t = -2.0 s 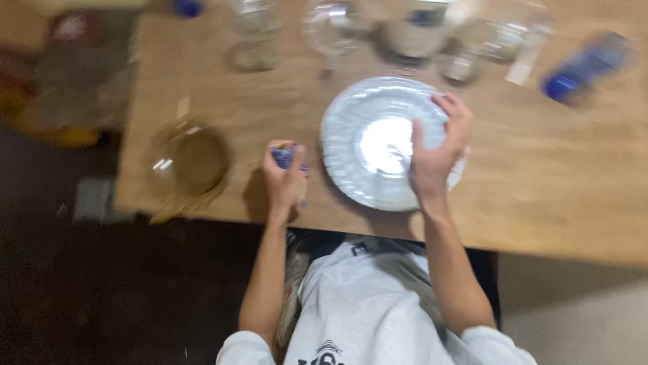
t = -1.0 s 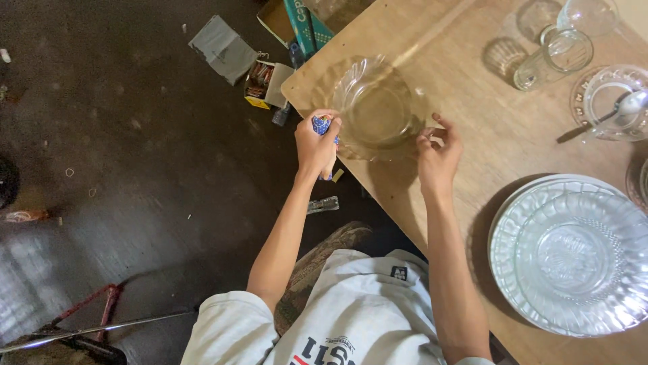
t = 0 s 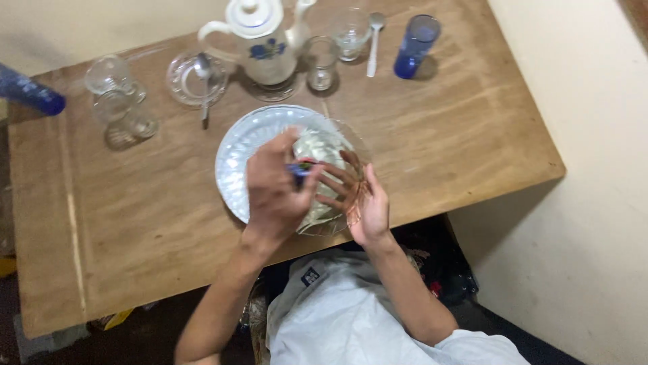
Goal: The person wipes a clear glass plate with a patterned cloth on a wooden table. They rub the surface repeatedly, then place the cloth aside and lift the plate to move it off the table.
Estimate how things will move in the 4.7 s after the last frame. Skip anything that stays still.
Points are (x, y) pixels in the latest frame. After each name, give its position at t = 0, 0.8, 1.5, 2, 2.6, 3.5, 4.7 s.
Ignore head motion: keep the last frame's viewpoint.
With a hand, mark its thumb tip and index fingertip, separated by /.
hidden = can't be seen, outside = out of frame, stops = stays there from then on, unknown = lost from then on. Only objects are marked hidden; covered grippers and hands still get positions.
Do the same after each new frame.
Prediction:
smoky clear glass plate: (322, 176) (293, 179) (299, 171) (381, 147) (329, 142) (372, 150) (275, 176)
blue patterned cloth: (302, 170) (293, 149) (283, 139) (389, 163) (326, 183) (383, 165) (241, 195)
left hand: (328, 167)/(299, 131) (304, 173)/(304, 135) (304, 161)/(296, 124) (402, 193)/(410, 156) (344, 210)/(342, 175) (388, 186)/(392, 144) (268, 206)/(251, 171)
right hand: (373, 164)/(346, 152) (353, 149)/(324, 138) (363, 151)/(334, 134) (444, 158)/(413, 139) (400, 140)/(369, 117) (435, 156)/(402, 139) (334, 150)/(309, 133)

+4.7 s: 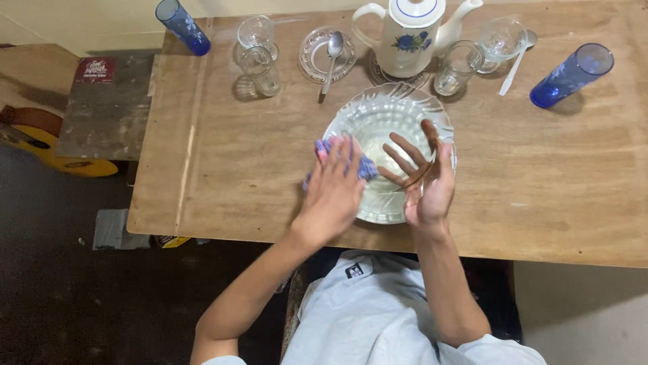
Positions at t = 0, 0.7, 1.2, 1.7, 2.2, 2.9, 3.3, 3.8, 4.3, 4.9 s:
smoky clear glass plate: (391, 150) (474, 164) (445, 174) (391, 171) (457, 165) (380, 158) (371, 150) (443, 167) (442, 166) (430, 161)
blue patterned cloth: (341, 162) (437, 185) (399, 156) (408, 167) (460, 195) (389, 179) (337, 183) (415, 143) (430, 166) (410, 150)
left hand: (363, 179)/(357, 143) (455, 217)/(457, 177) (419, 181)/(417, 142) (429, 196)/(431, 151) (475, 230)/(488, 191) (412, 210)/(415, 162) (359, 204)/(349, 164) (436, 174)/(432, 125) (445, 198)/(452, 150) (425, 180)/(428, 135)
right hand: (453, 144)/(426, 123) (541, 187)/(520, 156) (523, 170)/(478, 152) (464, 173)/(437, 152) (532, 192)/(507, 164) (448, 161)/(417, 138) (434, 148)/(401, 123) (520, 175)/(484, 147) (522, 175)/(486, 144) (504, 176)/(472, 146)

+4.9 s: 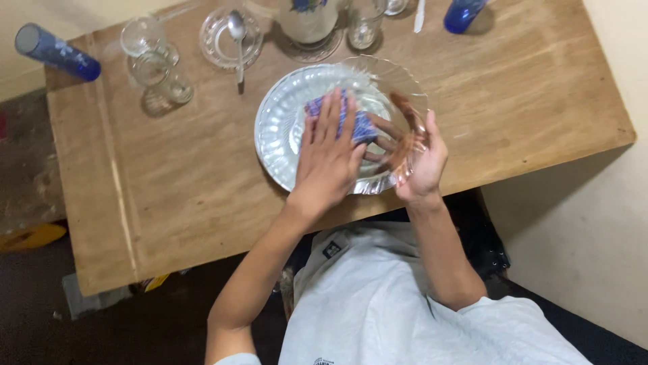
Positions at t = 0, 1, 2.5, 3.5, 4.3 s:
smoky clear glass plate: (364, 125) (320, 141) (357, 168) (340, 170) (346, 172)
blue patterned cloth: (340, 120) (251, 129) (334, 95) (329, 102) (318, 111)
left hand: (364, 145)/(353, 99) (265, 132)/(260, 133) (349, 116)/(348, 113) (339, 123)/(331, 126) (342, 124)/(332, 127)
right hand: (436, 118)/(400, 97) (372, 118)/(341, 101) (407, 121)/(368, 110) (393, 130)/(360, 121) (396, 129)/(367, 120)

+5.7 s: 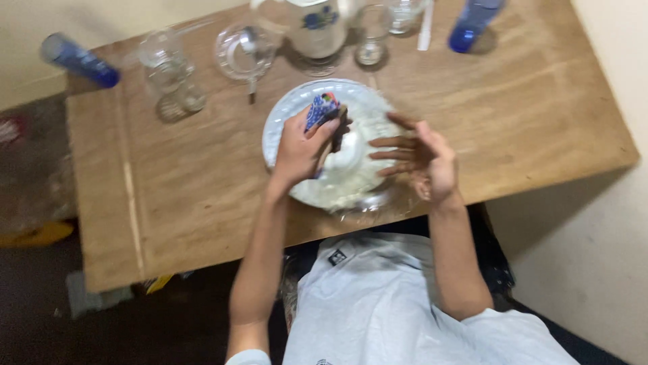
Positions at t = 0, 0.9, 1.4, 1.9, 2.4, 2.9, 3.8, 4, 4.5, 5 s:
smoky clear glass plate: (361, 166) (371, 169) (361, 138) (365, 179) (370, 130) (344, 186) (343, 184) (361, 160) (382, 138) (361, 177)
blue patterned cloth: (322, 114) (346, 109) (303, 148) (356, 114) (306, 138) (313, 133) (332, 120) (330, 110) (320, 132) (337, 120)
left hand: (337, 120)/(337, 123) (375, 107)/(358, 119) (304, 137)/(309, 135) (373, 123)/(365, 129) (310, 128)/(317, 124) (332, 138)/(331, 136) (343, 133)/(342, 135) (351, 114)/(351, 115) (327, 117)/(329, 112) (356, 125)/(350, 131)
right hand: (426, 120)/(390, 113) (425, 123)/(388, 118) (417, 116)/(392, 105) (418, 132)/(382, 128) (426, 120)/(403, 106) (372, 128)/(355, 122) (384, 128)/(366, 132) (415, 117)/(394, 118) (435, 110)/(418, 107) (403, 124)/(386, 126)

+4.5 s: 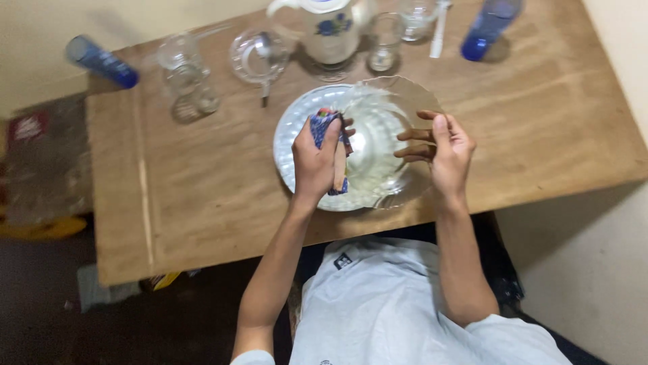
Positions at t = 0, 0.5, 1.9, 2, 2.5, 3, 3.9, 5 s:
smoky clear glass plate: (390, 143) (369, 182) (384, 141) (378, 129) (359, 196) (383, 150) (395, 145) (366, 162)
blue patterned cloth: (328, 136) (346, 125) (322, 137) (317, 140) (331, 141) (327, 137) (335, 130) (326, 137)
left hand: (336, 122)/(338, 117) (365, 131)/(359, 136) (328, 125)/(331, 123) (324, 130)/(326, 127) (349, 147)/(348, 152) (336, 126)/(337, 120) (347, 115)/(348, 112) (342, 130)/(344, 133)
right hand: (444, 117)/(427, 113) (411, 130)/(394, 132) (438, 113)/(419, 109) (436, 114)/(418, 107) (385, 139)/(372, 137) (436, 113)/(422, 109) (450, 110)/(433, 106) (408, 116)/(393, 118)

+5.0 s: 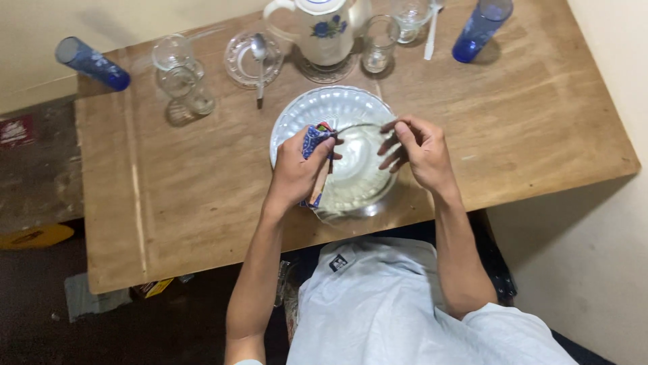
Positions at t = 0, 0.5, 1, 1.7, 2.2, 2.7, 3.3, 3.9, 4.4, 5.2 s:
smoky clear glass plate: (359, 170) (362, 172) (360, 170) (367, 134) (340, 207) (371, 140) (357, 182) (356, 169) (367, 180) (342, 174)
blue patterned cloth: (319, 147) (321, 132) (315, 134) (306, 145) (319, 151) (310, 140) (338, 126) (308, 135) (336, 132) (294, 147)
left hand: (335, 140)/(337, 143) (339, 134)/(339, 130) (334, 125)/(331, 124) (312, 131)/(315, 132) (334, 165)/(329, 168) (319, 127)/(321, 127) (361, 132)/(361, 129) (331, 128)/(330, 127) (354, 134)/(353, 135) (312, 138)/(313, 142)
right hand: (399, 124)/(385, 127) (404, 121)/(389, 125) (407, 121)/(390, 122) (421, 114)/(400, 111) (348, 153)/(341, 161) (422, 112)/(405, 110) (401, 132)/(386, 134) (400, 122)/(385, 124) (408, 132)/(392, 132) (373, 130)/(360, 125)

